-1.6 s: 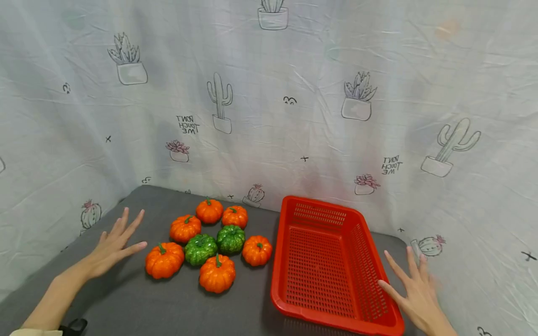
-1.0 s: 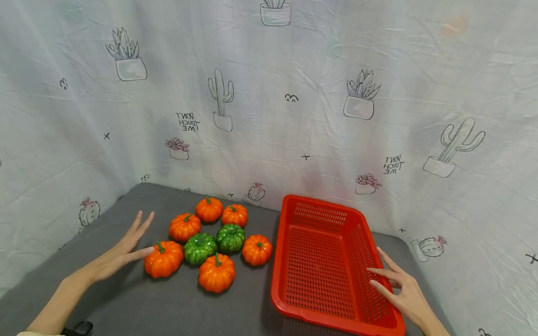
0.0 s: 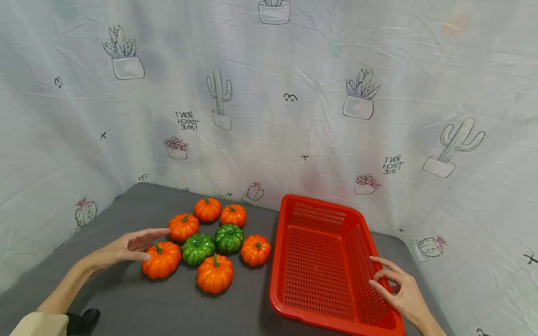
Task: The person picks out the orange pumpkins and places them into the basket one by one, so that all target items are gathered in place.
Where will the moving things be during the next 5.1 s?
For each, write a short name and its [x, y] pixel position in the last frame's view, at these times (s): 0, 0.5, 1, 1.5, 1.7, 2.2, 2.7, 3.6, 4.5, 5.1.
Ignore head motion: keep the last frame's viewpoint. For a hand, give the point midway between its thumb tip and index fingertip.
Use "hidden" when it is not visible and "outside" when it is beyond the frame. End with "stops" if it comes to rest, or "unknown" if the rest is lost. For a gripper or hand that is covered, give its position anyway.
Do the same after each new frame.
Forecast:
orange pumpkin: [161, 260] [161, 260] [161, 262] [162, 264] [163, 262] [159, 250] [176, 238] [227, 228] [264, 227] [299, 222]
left hand: [153, 243] [164, 246] [165, 259] [167, 263] [167, 264] [162, 249] [182, 234] [234, 229] [275, 228] [310, 226]

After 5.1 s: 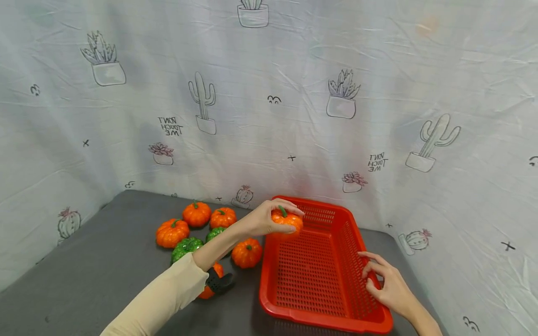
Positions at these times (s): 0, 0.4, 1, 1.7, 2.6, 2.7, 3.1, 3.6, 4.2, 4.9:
orange pumpkin: [287, 222] [305, 217] [336, 213] [339, 224] [330, 236] [330, 237] stops
left hand: [297, 225] [317, 217] [347, 211] [348, 224] [339, 236] [339, 237] [339, 239] [338, 243] [332, 238] [332, 234]

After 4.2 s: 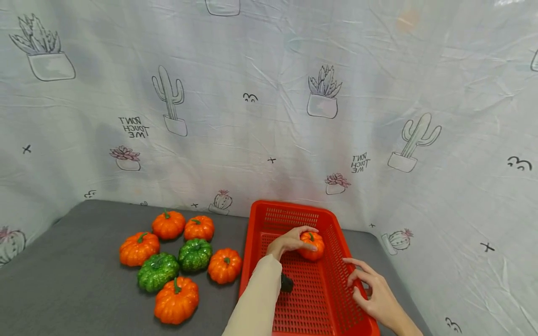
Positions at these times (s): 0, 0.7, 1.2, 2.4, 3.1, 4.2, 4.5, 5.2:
left hand: [316, 243] [315, 238] [316, 242] [314, 240] [313, 237] [314, 237] [317, 229] [319, 210]

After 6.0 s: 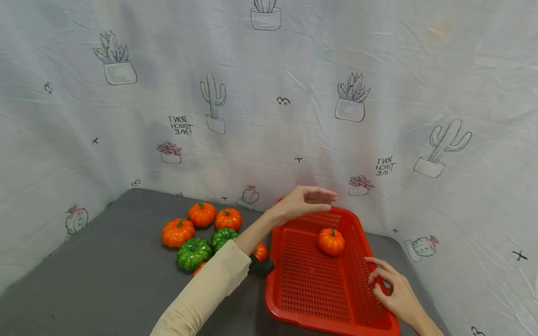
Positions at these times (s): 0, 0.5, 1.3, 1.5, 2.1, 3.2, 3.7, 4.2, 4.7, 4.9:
orange pumpkin: [202, 272] [202, 272] [202, 272] [202, 272] [202, 272] [212, 280] [212, 280] [213, 282] [213, 281] [214, 277]
left hand: [332, 204] [298, 225] [229, 247] [217, 255] [209, 263] [216, 279] [216, 284] [220, 284] [220, 283] [221, 277]

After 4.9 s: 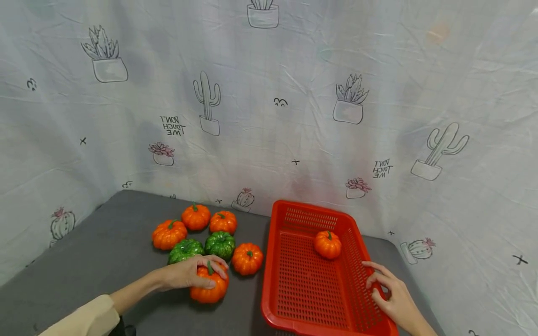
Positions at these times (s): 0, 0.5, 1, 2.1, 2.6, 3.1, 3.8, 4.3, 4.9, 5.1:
orange pumpkin: [208, 284] [209, 263] [216, 251] [262, 245] [281, 240] [301, 235] [332, 227] [344, 239] [348, 248] [349, 250]
left hand: [215, 284] [216, 255] [224, 241] [271, 236] [290, 230] [311, 224] [341, 220] [354, 235] [359, 246] [361, 247]

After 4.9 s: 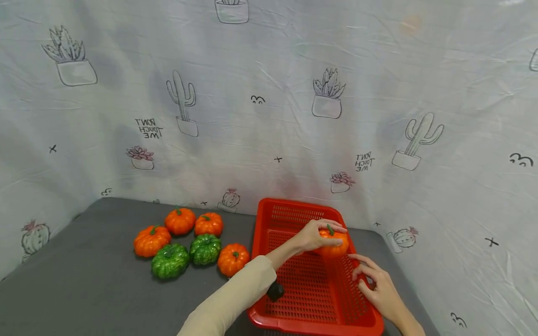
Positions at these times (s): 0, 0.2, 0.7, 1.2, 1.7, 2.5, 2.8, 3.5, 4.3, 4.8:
orange pumpkin: [332, 243] [334, 244] [331, 246] [323, 249] [326, 255] [327, 259] [327, 259] [325, 265] [321, 270] [320, 269]
left hand: [343, 239] [345, 241] [340, 243] [333, 245] [337, 250] [338, 256] [336, 257] [334, 264] [331, 271] [329, 269]

